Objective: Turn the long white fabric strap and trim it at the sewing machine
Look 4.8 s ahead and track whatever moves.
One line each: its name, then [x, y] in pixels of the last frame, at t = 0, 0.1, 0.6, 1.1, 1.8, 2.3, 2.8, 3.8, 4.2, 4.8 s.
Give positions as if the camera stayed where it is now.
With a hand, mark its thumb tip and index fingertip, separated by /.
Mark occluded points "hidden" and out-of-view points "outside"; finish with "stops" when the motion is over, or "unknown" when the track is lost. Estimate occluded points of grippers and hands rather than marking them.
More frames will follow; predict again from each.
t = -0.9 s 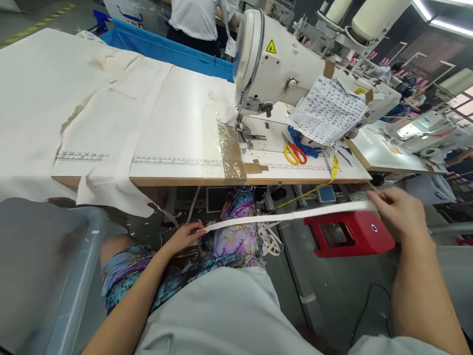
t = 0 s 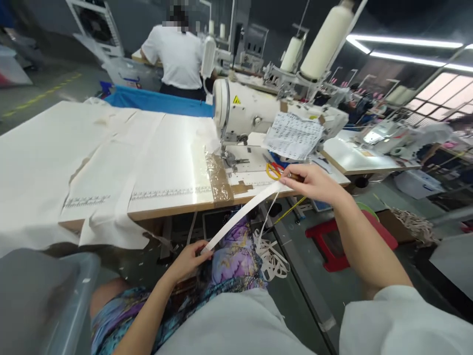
long white fabric strap: [248, 208] [251, 199] [264, 159] [262, 125] [205, 99] [211, 117] [220, 113] [248, 162] [242, 231] [240, 187]
small metal thread snips: [295, 177] [307, 159] [376, 47] outside hidden hidden hidden [331, 59] [308, 93] [279, 136]
left hand: [215, 251]/[212, 253] [213, 249]/[210, 251] [212, 236]/[208, 239] [204, 231]/[200, 233] [191, 212]/[193, 219] [214, 230]/[213, 223] [215, 223]/[217, 214] [205, 233]/[210, 240] [207, 214]/[212, 221] [218, 206]/[232, 215]
right hand: [281, 180]/[286, 185] [295, 161]/[299, 165] [352, 63]/[356, 73] unknown

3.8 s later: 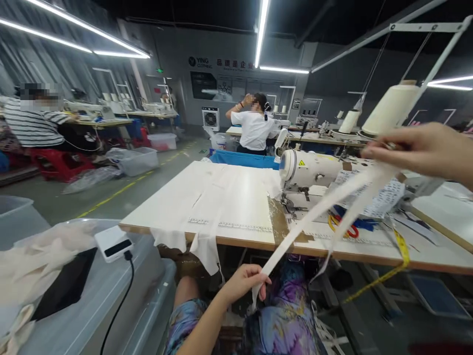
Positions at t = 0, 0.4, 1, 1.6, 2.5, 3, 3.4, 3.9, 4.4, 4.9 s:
long white fabric strap: [314, 213] [310, 279] [304, 234] [329, 199] [353, 273] [292, 317] [327, 255] [334, 226] [343, 223] [328, 285]
small metal thread snips: [390, 146] [371, 166] [345, 195] [439, 98] outside [308, 309] [430, 207] outside outside outside
left hand: [267, 272]/[268, 283] [279, 251]/[280, 259] [281, 248]/[293, 261] [278, 284]/[276, 278] [276, 285]/[272, 294] [302, 311]/[297, 322] [270, 303]/[270, 301] [260, 311]/[258, 309] [260, 310]/[257, 323] [275, 316]/[273, 330]
right hand: [346, 152]/[367, 155] [381, 216]/[374, 217] [327, 205]/[341, 209] [403, 117]/[443, 117] [453, 198]/outside [291, 308]/[305, 325] [396, 215]/[426, 223] [464, 138]/outside unknown

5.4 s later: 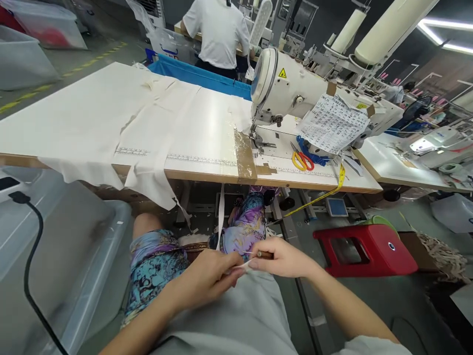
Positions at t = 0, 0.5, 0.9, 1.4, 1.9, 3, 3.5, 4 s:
long white fabric strap: [245, 264] [313, 174] [331, 151] [312, 142] [229, 98] [223, 101] [253, 127] [255, 218]
small metal thread snips: [264, 254] [409, 157] outside outside hidden hidden hidden hidden
left hand: [242, 270]/[239, 277] [217, 246]/[216, 245] [226, 223]/[224, 224] [220, 218]/[220, 221] [211, 227]/[212, 230] [216, 235]/[216, 238] [217, 233]/[216, 242] [237, 248]/[234, 256]

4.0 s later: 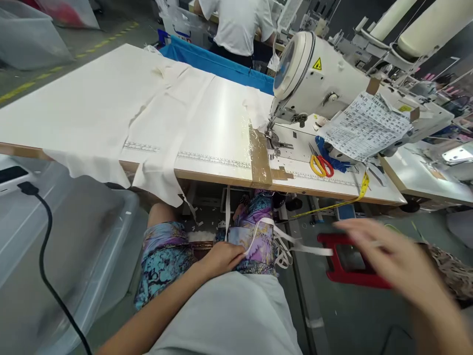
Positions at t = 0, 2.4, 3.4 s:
long white fabric strap: [265, 223] [364, 131] [301, 122]
left hand: [244, 254]/[240, 261] [227, 236]/[228, 241] [226, 237]/[229, 236]

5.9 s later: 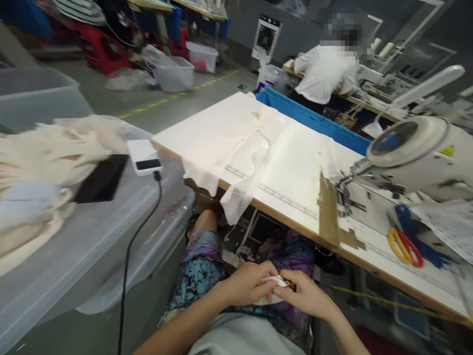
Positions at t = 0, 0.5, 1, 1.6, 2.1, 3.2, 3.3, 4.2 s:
long white fabric strap: [276, 282] [364, 308] [313, 330] [387, 283] outside [455, 211] [371, 247] [376, 264]
small metal thread snips: [289, 284] hidden hidden outside hidden hidden hidden hidden
left hand: [276, 284]/[280, 283] [255, 295]/[248, 305] [286, 291]/[282, 300] [280, 284]/[285, 280] [269, 293]/[266, 285] [246, 245]/[248, 244] [238, 239]/[242, 235] [372, 271]/[357, 257]

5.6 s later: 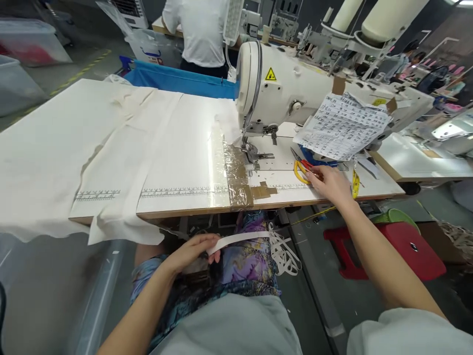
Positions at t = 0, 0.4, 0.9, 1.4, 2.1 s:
long white fabric strap: [240, 238] [233, 231] [235, 227] [242, 248] [277, 223]
red and yellow scissors: [305, 169] [312, 183] [249, 263] [276, 251] [364, 198]
left hand: [220, 240]/[220, 254] [220, 233]/[220, 234] [240, 223]/[241, 222] [235, 226]/[247, 236] [232, 227]/[243, 246]
right hand: [307, 172]/[310, 171] [312, 189]/[317, 184] [235, 262]/[242, 257] [261, 241]/[268, 244] [335, 182]/[347, 187]

